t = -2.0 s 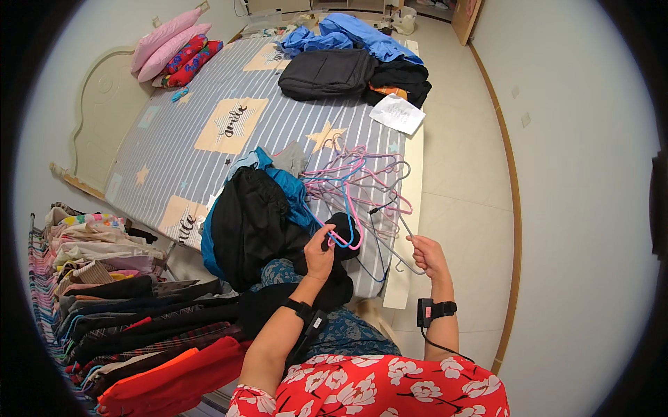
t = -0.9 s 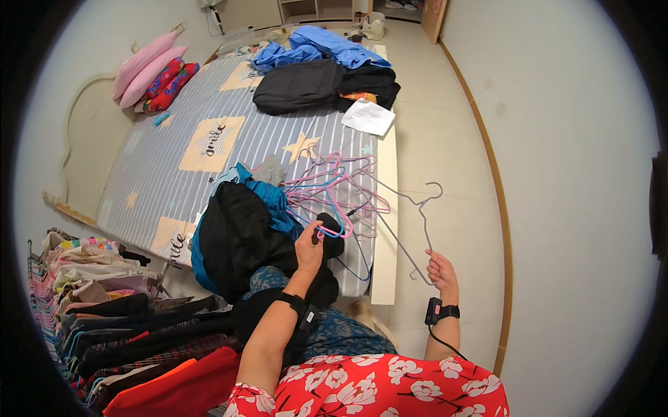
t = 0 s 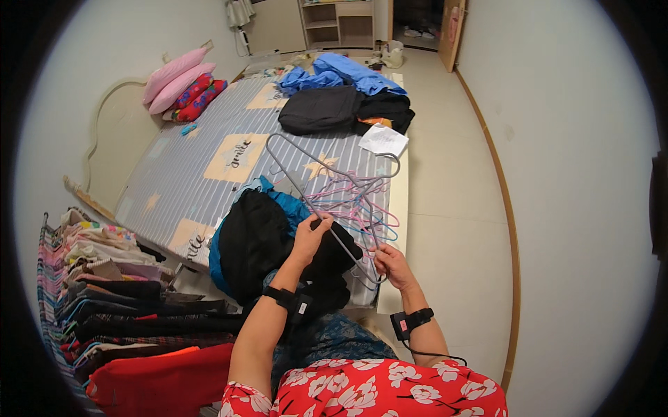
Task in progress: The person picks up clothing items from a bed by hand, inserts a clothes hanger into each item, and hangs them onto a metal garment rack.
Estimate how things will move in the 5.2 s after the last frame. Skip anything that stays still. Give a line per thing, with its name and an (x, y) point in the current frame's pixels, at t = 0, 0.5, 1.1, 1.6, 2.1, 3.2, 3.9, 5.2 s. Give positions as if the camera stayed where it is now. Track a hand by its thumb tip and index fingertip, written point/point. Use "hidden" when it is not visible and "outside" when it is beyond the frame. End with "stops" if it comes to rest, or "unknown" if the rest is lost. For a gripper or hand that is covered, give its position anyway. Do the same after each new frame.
gray clothes hanger: (338, 200) (297, 225) (237, 250) (239, 208) (248, 216) (234, 227) (234, 233) (94, 366)
black knit shorts: (318, 276) (283, 293) (244, 297) (245, 285) (260, 279) (253, 286) (266, 280) (156, 382)
left hand: (329, 220)/(329, 220) (259, 270)/(258, 258) (172, 276)/(169, 268) (163, 268)/(163, 277) (198, 272)/(195, 246) (197, 269)/(194, 256) (190, 292)/(186, 280) unknown
right hand: (376, 252)/(369, 250) (337, 212)/(331, 213) (254, 277)/(262, 256) (267, 218)/(265, 213) (269, 220)/(276, 215) (270, 266)/(276, 251) (322, 199)/(318, 195) outside/(185, 412)

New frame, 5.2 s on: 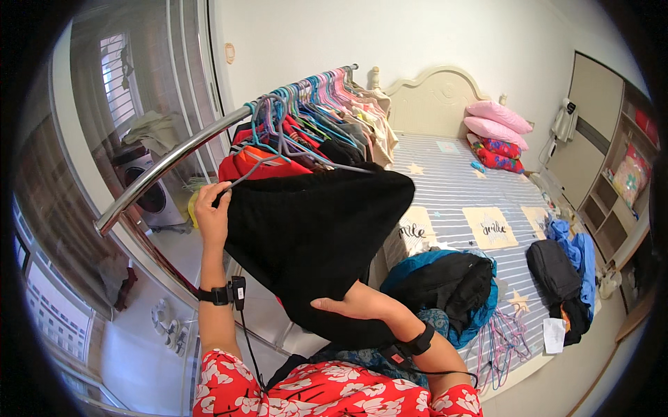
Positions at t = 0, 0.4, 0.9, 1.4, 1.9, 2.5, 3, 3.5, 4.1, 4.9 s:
gray clothes hanger: (292, 162) (256, 147) (256, 155) (265, 155) (264, 155) (282, 141) (277, 145) (277, 145) hidden hidden
black knit shorts: (311, 238) (297, 223) (288, 228) (292, 232) (298, 234) (301, 219) (292, 220) stops
black elastic-waist shorts: (449, 287) (449, 287) (449, 287) (449, 287) (449, 287) (449, 287) (449, 287) (449, 287) (459, 279) (438, 317)
left hand: (228, 195)/(227, 185) (206, 172)/(205, 165) (216, 164)/(217, 157) (234, 166)/(223, 153) (242, 118)/(239, 109) (238, 118)/(237, 108) (350, 229)/(342, 207) (449, 295)/(455, 284) (449, 297)/(466, 289) (431, 298)/(437, 278)
right hand: (315, 305)/(314, 281) (357, 195)/(368, 163) (316, 193)/(319, 178) (310, 185)/(308, 166) (262, 178)/(252, 154) (282, 162)/(274, 139) (344, 237)/(339, 216) (442, 297)/(454, 281) (445, 301)/(447, 296) (443, 353)/(445, 345)

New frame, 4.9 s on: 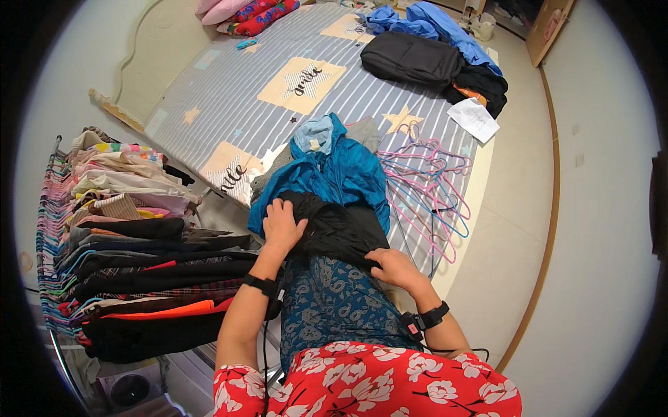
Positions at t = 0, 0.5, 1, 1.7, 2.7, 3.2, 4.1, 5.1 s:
black elastic-waist shorts: (334, 231) (349, 233) (356, 238) (355, 235) (316, 224) (314, 230) (308, 243) (298, 236)
blue clothes hanger: (433, 195) (433, 195) (433, 195) (444, 195) (364, 209) (326, 203) (311, 212) (272, 197)
left hand: (306, 227)/(289, 203) (316, 218)/(316, 210) (347, 227)/(343, 218) (339, 212)/(329, 208) (259, 191)/(258, 178) (268, 204)/(260, 207) (275, 229)/(268, 221) (234, 220)/(232, 207)
right hand: (374, 269)/(368, 257) (372, 264)/(373, 254) (450, 224)/(461, 219) (460, 220)/(457, 220) (430, 226)/(432, 226) (388, 199)/(387, 192) (323, 208)/(334, 204) (361, 222)/(361, 206)

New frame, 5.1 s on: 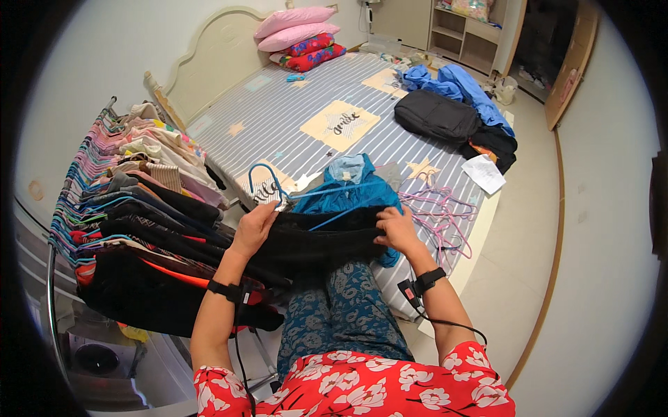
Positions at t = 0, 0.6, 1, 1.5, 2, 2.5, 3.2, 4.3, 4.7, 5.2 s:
black elastic-waist shorts: (324, 243) (310, 229) (283, 249) (237, 275) (193, 302) (181, 307) (186, 308) (173, 293) (178, 304) (174, 299)
blue clothes hanger: (311, 203) (276, 200) (235, 232) (142, 270) (90, 301) (87, 311) (93, 314) (87, 291) (87, 287) (78, 274)
left hand: (275, 214)/(276, 204) (251, 213)/(248, 203) (224, 258)/(219, 246) (154, 312)/(137, 303) (108, 349)/(101, 348) (107, 352)/(100, 351) (114, 348)/(107, 345) (102, 330)/(96, 327) (93, 317)/(86, 314) (88, 285)/(75, 284)
right hand: (377, 244)/(379, 231) (356, 211)/(341, 201) (274, 186)/(268, 182) (169, 207)/(163, 198) (153, 245)/(138, 184) (128, 247)/(137, 217) (119, 237)/(123, 224) (170, 303)/(171, 289) (127, 248)/(121, 226) (106, 259)/(111, 251)

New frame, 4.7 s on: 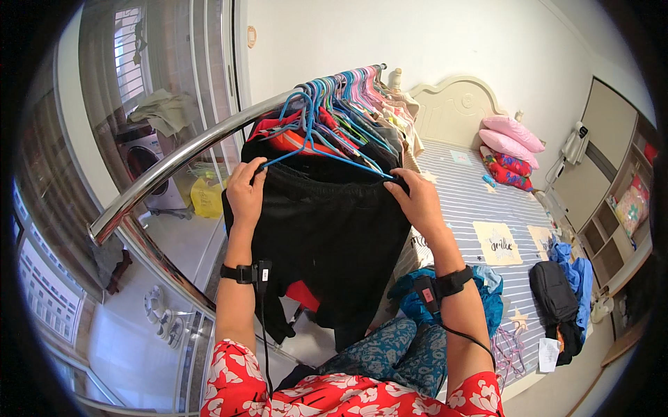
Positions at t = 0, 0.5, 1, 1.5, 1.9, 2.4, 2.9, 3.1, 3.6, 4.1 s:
black elastic-waist shorts: (326, 245) (322, 238) (307, 234) stops
blue clothes hanger: (315, 156) (306, 137) (314, 138) stops
teal hooded jacket: (475, 302) (475, 302) (475, 302) (475, 302) (477, 300) (461, 327) (462, 334) (462, 338) stops
left hand: (261, 170)/(260, 160) (282, 149)/(270, 133) (402, 248)/(409, 234) (435, 310)/(440, 302) (453, 302)/(459, 291) (438, 331)/(438, 313) (457, 317)/(465, 307) (449, 340)/(459, 329) (441, 335)/(451, 334) (448, 332)/(447, 327)
right hand: (387, 185)/(396, 168) (355, 167)/(362, 167) (402, 235)/(409, 216) (454, 310)/(465, 307) (453, 316)/(458, 317) (435, 369)/(435, 369) (443, 352)/(448, 344) (458, 358)/(461, 358) (468, 393)/(470, 394) (473, 388)/(472, 387)

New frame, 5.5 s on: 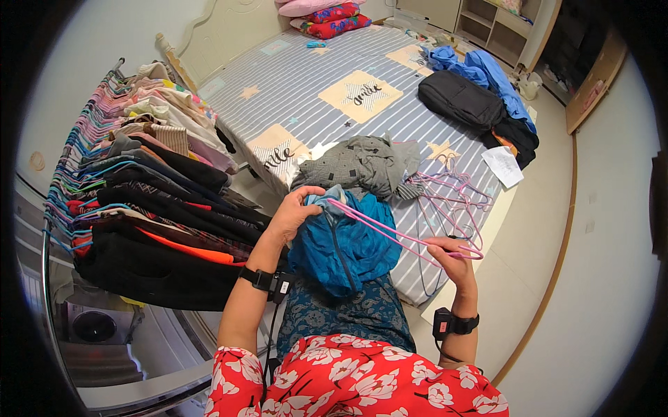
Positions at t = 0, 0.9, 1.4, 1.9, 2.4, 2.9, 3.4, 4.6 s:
pink clothes hanger: (409, 231) (395, 235) (380, 214) (321, 196) (316, 204) (312, 203) (309, 201) (307, 215)
left hand: (322, 210)/(325, 194) (346, 254)/(366, 221) (324, 241)/(316, 231) (298, 215)/(298, 209) (290, 224)/(288, 219) (284, 225)/(282, 219) (277, 226)/(275, 222) (303, 214)/(301, 213)
right hand: (431, 247)/(428, 241) (372, 243)/(369, 236) (358, 218)/(361, 219) (378, 205)/(386, 204) (344, 215)/(347, 217) (381, 192)/(379, 189) (406, 183)/(409, 162) (426, 179)/(427, 166)

